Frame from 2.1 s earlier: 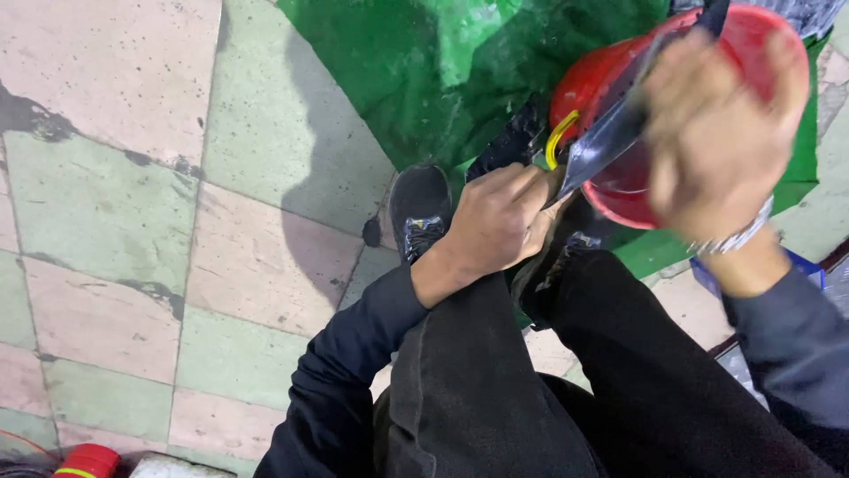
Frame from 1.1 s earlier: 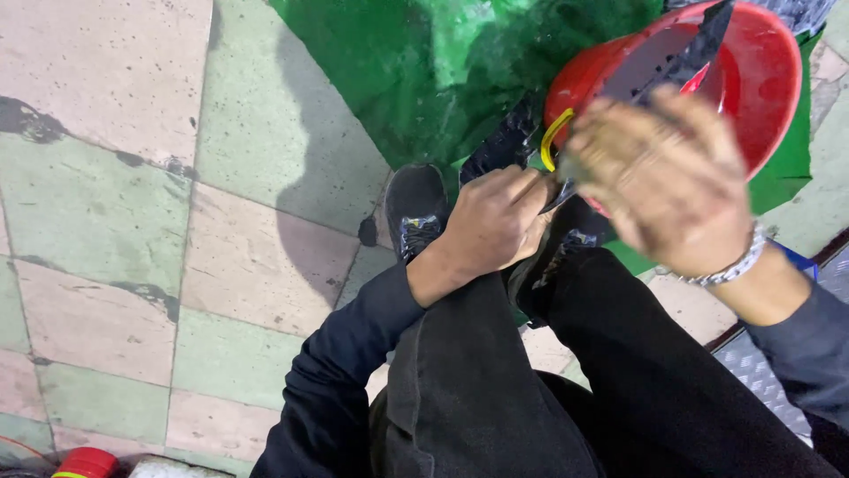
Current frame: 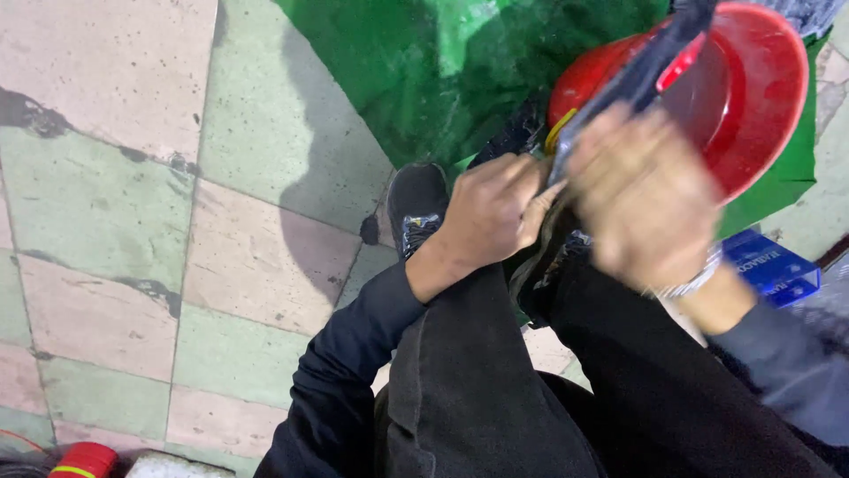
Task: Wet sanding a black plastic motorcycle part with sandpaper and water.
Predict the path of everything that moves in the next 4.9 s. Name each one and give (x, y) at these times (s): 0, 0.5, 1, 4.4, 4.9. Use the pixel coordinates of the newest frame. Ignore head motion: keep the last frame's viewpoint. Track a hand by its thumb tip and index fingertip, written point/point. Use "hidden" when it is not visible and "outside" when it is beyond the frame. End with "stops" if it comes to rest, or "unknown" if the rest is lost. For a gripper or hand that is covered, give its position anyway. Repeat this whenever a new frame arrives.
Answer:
black plastic motorcycle panel with red sticker: (626, 85) (612, 78) (599, 72) (617, 100) (635, 96)
small gray piece of sandpaper: hidden (621, 91) (539, 152) (621, 84) (571, 158)
left hand: (555, 188)/(544, 184) (557, 174)/(538, 178) (538, 167)/(524, 183) (547, 190)/(548, 180) (558, 193)/(549, 186)
right hand: (613, 168)/(598, 137) (655, 124)/(618, 103) (575, 176)/(552, 145) (644, 121)/(629, 85) (602, 216)/(583, 165)

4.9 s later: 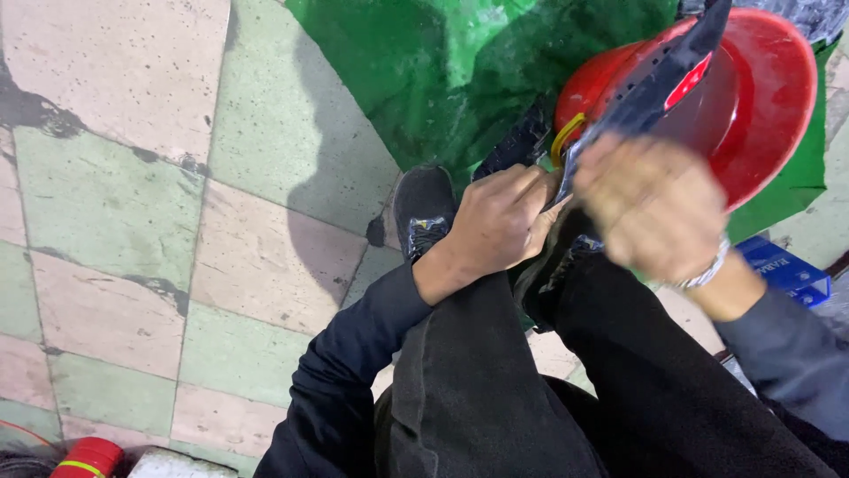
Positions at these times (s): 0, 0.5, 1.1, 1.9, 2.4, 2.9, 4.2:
black plastic motorcycle panel with red sticker: (637, 101) (623, 97) (622, 98) (632, 94) (641, 111) (625, 103) (593, 72)
small gray piece of sandpaper: (573, 162) (621, 95) (619, 95) (571, 145) (545, 172) hidden hidden
left hand: (561, 197)/(551, 190) (561, 194)/(550, 187) (560, 194)/(545, 190) (560, 198)/(547, 192) (555, 209)/(537, 205) (559, 196)/(549, 184) (552, 169)/(530, 186)
right hand: (603, 219)/(585, 169) (612, 139)/(604, 160) (616, 146)/(596, 151) (600, 158)/(582, 146) (572, 166)/(571, 160) (642, 133)/(644, 100) (606, 102)/(616, 81)

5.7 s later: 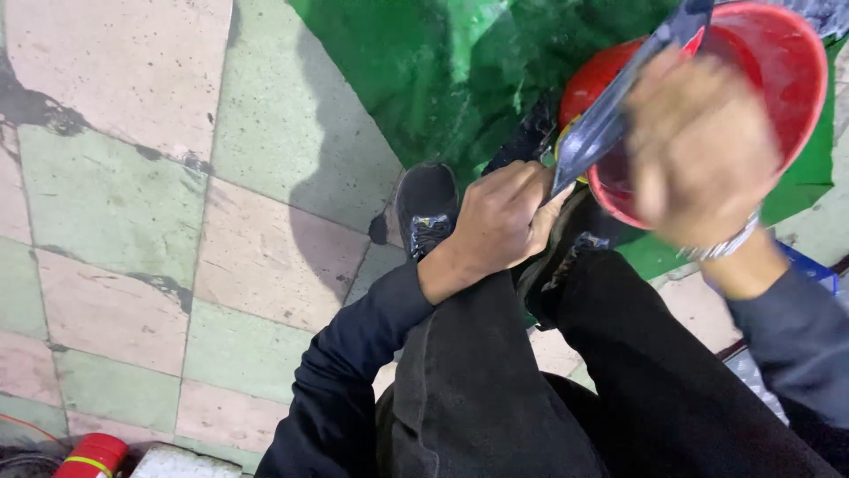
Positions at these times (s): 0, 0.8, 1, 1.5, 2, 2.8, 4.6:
black plastic motorcycle panel with red sticker: (621, 96) (625, 91) (617, 95) (627, 99) (615, 93) (621, 112) (648, 110)
small gray piece of sandpaper: (629, 106) (604, 129) (625, 115) (694, 26) (603, 124) hidden hidden
left hand: (566, 187)/(550, 186) (562, 191)/(549, 190) (561, 192)/(545, 189) (564, 193)/(547, 190) (549, 197)/(540, 197) (563, 197)/(543, 192) (556, 205)/(540, 209)
right hand: (635, 116)/(625, 107) (636, 166)/(607, 148) (656, 124)/(644, 116) (697, 83)/(678, 80) (642, 141)/(627, 136) (674, 85)/(662, 78) (597, 166)/(587, 157)

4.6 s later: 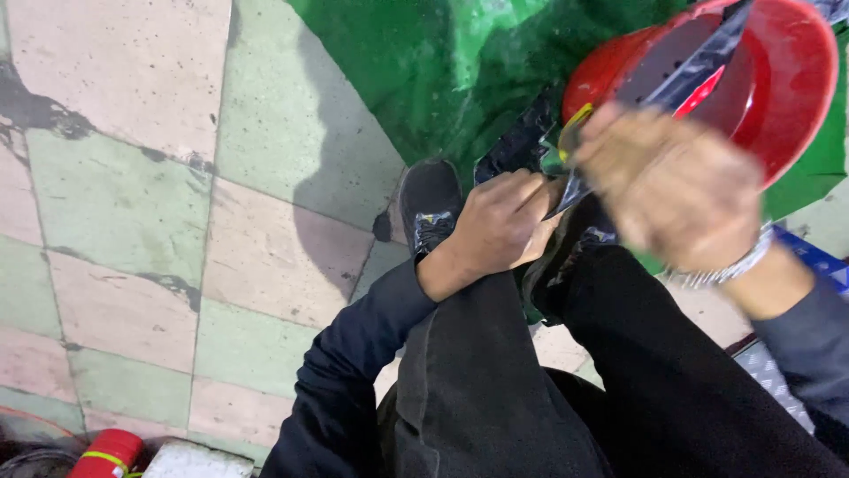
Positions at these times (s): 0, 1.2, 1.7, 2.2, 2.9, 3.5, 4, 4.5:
black plastic motorcycle panel with red sticker: (655, 101) (648, 101) (622, 90) (587, 96) (579, 86) (560, 97) (568, 76) (612, 79)
small gray piece of sandpaper: hidden (595, 156) (592, 124) (589, 90) (668, 13) (710, 64) (673, 103) hidden
left hand: (562, 199)/(545, 203) (564, 196)/(548, 193) (560, 184)/(547, 183) (553, 188)/(534, 188) (552, 166)/(539, 180) (529, 168)/(518, 189) (538, 153)/(524, 172) (554, 177)/(538, 190)
right hand: (603, 159)/(593, 150) (618, 179)/(620, 157) (663, 114)/(658, 85) (614, 124)/(595, 108) (657, 72)/(647, 50) (702, 83)/(700, 72) (672, 111)/(676, 99) (577, 197)/(568, 145)

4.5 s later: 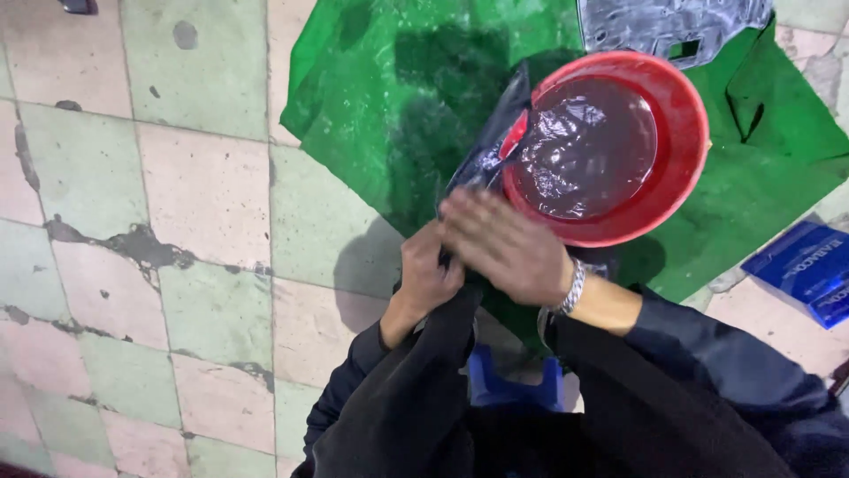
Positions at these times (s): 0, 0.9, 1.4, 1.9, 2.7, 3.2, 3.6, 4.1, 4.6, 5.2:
black plastic motorcycle panel with red sticker: (487, 153) (493, 155) (490, 159) (484, 159) (479, 174) (497, 166) (482, 181) (494, 165) (471, 150) (464, 150)
small gray piece of sandpaper: hidden hidden (466, 196) (464, 202) (491, 124) (449, 227) (486, 153) (452, 222) (486, 136) (476, 142)
left hand: (466, 233)/(460, 246) (463, 239)/(459, 243) (464, 238)/(460, 239) (460, 243)/(461, 235) (465, 237)/(463, 239) (469, 240)/(466, 239) (470, 246)/(459, 251) (460, 249)/(455, 251) (463, 221)/(458, 230) (462, 221)/(459, 205)
right hand: (468, 247)/(449, 210) (480, 242)/(447, 218) (481, 242)/(452, 214) (471, 229)/(460, 214) (484, 188)/(473, 160) (456, 271)/(432, 249) (504, 187)/(485, 163) (462, 245)/(449, 224) (477, 187)/(468, 160) (474, 195)/(463, 171)

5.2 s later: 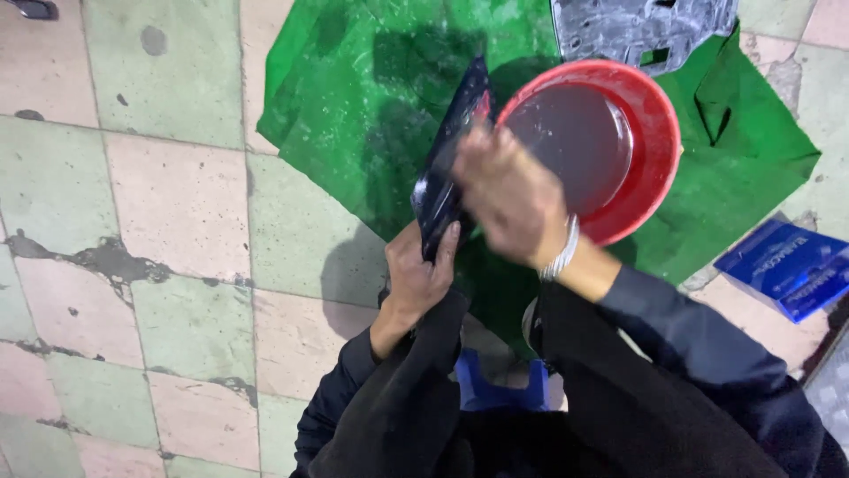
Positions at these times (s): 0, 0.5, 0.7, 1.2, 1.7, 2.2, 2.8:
black plastic motorcycle panel with red sticker: (448, 157) (451, 151) (452, 149) (461, 145) (488, 143) (495, 139) (500, 151)
small gray piece of sandpaper: (459, 149) (435, 198) (430, 232) (437, 203) (438, 195) (435, 175) (430, 213)
left hand: (449, 227)/(445, 212) (447, 225)/(442, 216) (437, 234)/(439, 241) (454, 225)/(445, 234) (459, 233)/(453, 238) (464, 233)/(459, 231) (456, 241)/(453, 242)
right hand: (459, 202)/(447, 178) (446, 229)/(434, 210) (451, 240)/(437, 218) (459, 239)/(436, 209) (464, 235)/(435, 215) (454, 238)/(423, 214) (450, 249)/(421, 235)

